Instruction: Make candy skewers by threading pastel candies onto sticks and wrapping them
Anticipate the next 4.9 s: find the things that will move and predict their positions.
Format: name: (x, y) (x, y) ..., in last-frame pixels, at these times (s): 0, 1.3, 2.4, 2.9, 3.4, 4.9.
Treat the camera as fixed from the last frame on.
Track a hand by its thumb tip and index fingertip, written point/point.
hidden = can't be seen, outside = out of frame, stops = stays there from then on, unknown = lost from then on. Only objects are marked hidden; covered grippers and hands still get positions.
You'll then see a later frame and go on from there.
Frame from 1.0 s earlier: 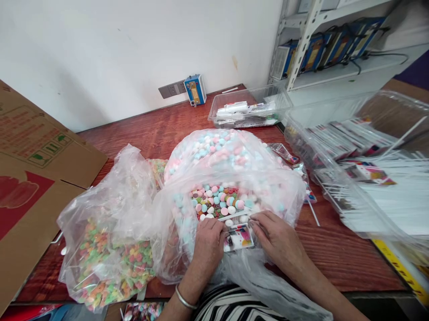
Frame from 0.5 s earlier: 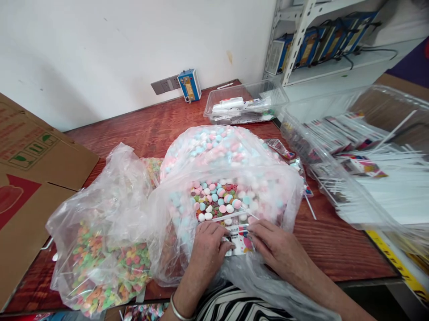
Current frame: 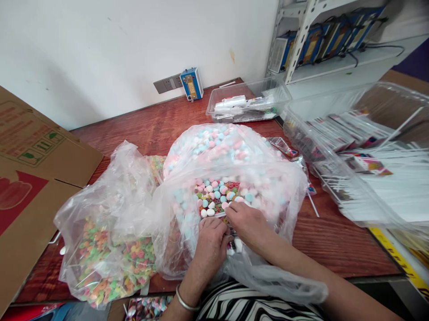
white candy stick: (221, 215) (225, 215) (256, 200) (255, 200) (249, 202) (235, 216)
clear printed candy wrapper: (233, 244) (230, 236) stops
stack of printed candy wrappers: (233, 246) (230, 237) stops
left hand: (228, 234)/(228, 239) (221, 210)/(223, 207) (218, 202)/(218, 200) (211, 197)/(213, 194) (214, 198)/(216, 198) (232, 217)/(233, 209)
right hand: (233, 217)/(230, 218) (242, 221)/(242, 229) (254, 203)/(246, 210) (256, 203)/(249, 214) (249, 207)/(242, 217) (241, 223)/(237, 230)

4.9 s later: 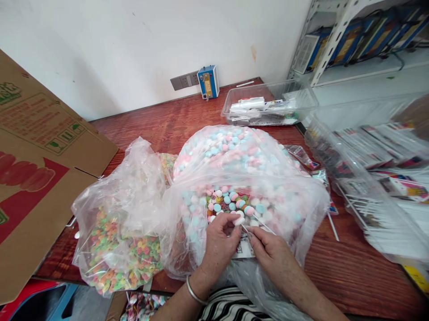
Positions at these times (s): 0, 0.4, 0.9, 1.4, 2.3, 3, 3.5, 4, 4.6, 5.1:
white candy stick: (245, 229) (255, 221) (249, 226) (250, 226) (241, 237) (244, 233) (240, 237) (242, 235) (238, 235) (236, 232)
pink and white marshmallow: (239, 220) (250, 217) (245, 221) (247, 221) (236, 229) (240, 226) (236, 231) (237, 228) (235, 230) (243, 238)
yellow gummy candy: hidden hidden hidden hidden hidden hidden hidden hidden (226, 225) (237, 235)
left hand: (240, 227)/(242, 220) (221, 212)/(228, 206) (223, 208)/(227, 207) (225, 218)/(229, 222) (207, 236)/(214, 231) (217, 220)/(220, 217) (227, 227)/(229, 223) (214, 221)/(216, 222) (228, 221)/(225, 221) (238, 234)/(239, 234)
right hand: (250, 235)/(244, 242) (253, 224)/(257, 237) (250, 229)/(254, 242) (252, 229)/(255, 241) (245, 242)/(243, 246) (247, 240)/(246, 248) (243, 242)/(240, 251) (247, 241)/(243, 246) (243, 242)/(241, 251) (251, 249)/(248, 261)

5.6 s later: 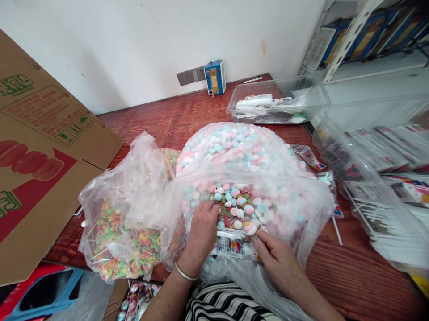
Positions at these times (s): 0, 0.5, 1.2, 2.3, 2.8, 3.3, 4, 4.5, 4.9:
left hand: (218, 212)/(221, 212) (224, 197)/(227, 197) (233, 204)/(235, 203) (233, 203)/(231, 202) (237, 205)/(237, 199) (235, 204)/(234, 201) (238, 205)/(234, 203) (243, 209)/(241, 206) (243, 212)/(243, 208)
right hand: (253, 237)/(256, 251) (254, 240)/(254, 253) (254, 238)/(255, 251) (257, 239)/(255, 251) (254, 239)/(252, 252) (254, 240)/(255, 254) (254, 238)/(254, 252) (251, 234)/(246, 243) (249, 230)/(243, 239)

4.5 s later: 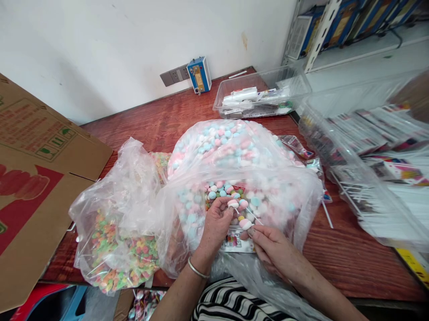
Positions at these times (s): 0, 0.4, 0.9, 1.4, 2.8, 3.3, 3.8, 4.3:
white candy stick: (241, 218) (241, 215) (239, 212) (236, 213) (230, 220) (239, 218) stops
pink and white marshmallow: (246, 224) (244, 221) (242, 216) (239, 217) (234, 224) (242, 222) stops
yellow gummy candy: (242, 218) (241, 215) (239, 211) (236, 213) (230, 220) (239, 218) stops
pink and white marshmallow: (233, 204) (235, 205) (234, 205) (231, 208) (225, 214) (234, 212) stops
left hand: (236, 205)/(234, 202) (237, 208)/(237, 203) (210, 204)/(212, 192) (204, 206)/(207, 206) (218, 208)/(219, 209) (207, 208)/(209, 207) (217, 201)/(218, 201) (215, 204)/(216, 202)
right hand: (246, 228)/(242, 238) (243, 225)/(240, 234) (245, 222)/(249, 236) (245, 228)/(247, 240) (240, 235)/(242, 251) (246, 229)/(244, 242) stops

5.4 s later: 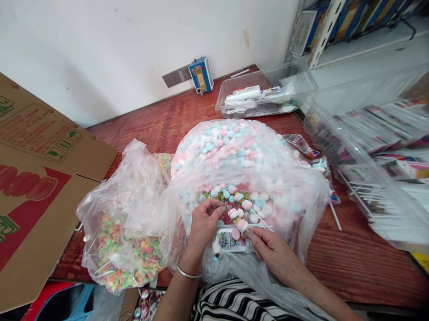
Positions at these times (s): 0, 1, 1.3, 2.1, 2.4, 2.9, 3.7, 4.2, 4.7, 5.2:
white candy stick: (239, 221) (241, 220) (243, 222) (251, 214) (253, 213) (249, 214) (244, 208) (242, 211) (237, 223) (239, 224)
pink and white marshmallow: (242, 226) (245, 224) (246, 225) (254, 219) (256, 218) (253, 219) (247, 212) (246, 217) (242, 229) (243, 229)
yellow gummy candy: (239, 220) (241, 220) (243, 222) (250, 215) (253, 213) (249, 214) (244, 209) (242, 212) (238, 224) (239, 225)
pink and white marshmallow: (233, 214) (237, 214) (240, 218) (247, 208) (249, 207) (246, 207) (240, 202) (237, 205) (232, 216) (233, 217)
red gummy candy: (226, 206) (231, 210) (233, 214) (243, 203) (246, 203) (242, 203) (237, 197) (233, 199) (228, 212) (229, 212)
blue and white marshmallow: hidden hidden hidden hidden hidden (215, 215) (230, 215) (222, 204) (218, 201) (221, 203)
left hand: (227, 207)/(224, 206) (228, 205)/(239, 208) (233, 208)/(245, 214) (213, 194)/(218, 186) (218, 202)/(221, 195) (214, 219)/(218, 219) (233, 218)/(229, 211) (227, 206)/(222, 200) (222, 204)/(217, 198) (226, 208)/(223, 201)
right hand: (248, 233)/(251, 249) (253, 234)/(245, 238) (249, 233)/(243, 236) (255, 227)/(251, 235) (258, 225)/(254, 235) (255, 227)/(249, 235) (243, 228)/(240, 227) (248, 226)/(246, 236) (247, 237)/(248, 249) (247, 237)/(246, 249)

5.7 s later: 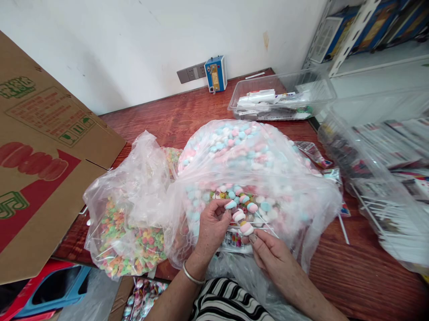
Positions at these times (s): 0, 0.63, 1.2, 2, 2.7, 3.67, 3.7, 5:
white candy stick: (243, 223) (236, 224) (236, 224) (277, 216) (257, 220) (263, 202) (264, 202) (258, 203)
pink and white marshmallow: (247, 229) (240, 229) (239, 228) (281, 223) (262, 226) (269, 211) (269, 210) (262, 210)
yellow gummy candy: (243, 223) (236, 224) (236, 224) (277, 217) (258, 221) (264, 203) (265, 203) (258, 205)
pink and white marshmallow: (239, 216) (232, 218) (233, 219) (274, 209) (253, 215) (260, 195) (260, 194) (254, 197)
red gummy candy: (235, 210) (229, 212) (244, 208) (270, 202) (248, 209) (255, 186) (256, 186) (250, 191)
blue and white marshmallow: (231, 204) (226, 207) (243, 203) (267, 198) (243, 203) (251, 179) (252, 178) (246, 184)
clear printed candy wrapper: (237, 240) (237, 240) (237, 240) (251, 242) (246, 238) (241, 220) (241, 220) (236, 221)
left hand: (234, 209)/(232, 203) (223, 198)/(229, 202) (224, 201)/(231, 205) (244, 237)/(243, 230) (246, 233)/(246, 237) (249, 215)/(246, 212) (248, 213)/(246, 210) (241, 216)/(241, 217)
right hand: (248, 236)/(246, 249) (245, 240)/(241, 247) (244, 242)/(235, 243) (282, 239)/(275, 234) (256, 239)/(255, 231) (260, 222)/(251, 218) (260, 222)/(252, 220) (255, 226)/(250, 224)

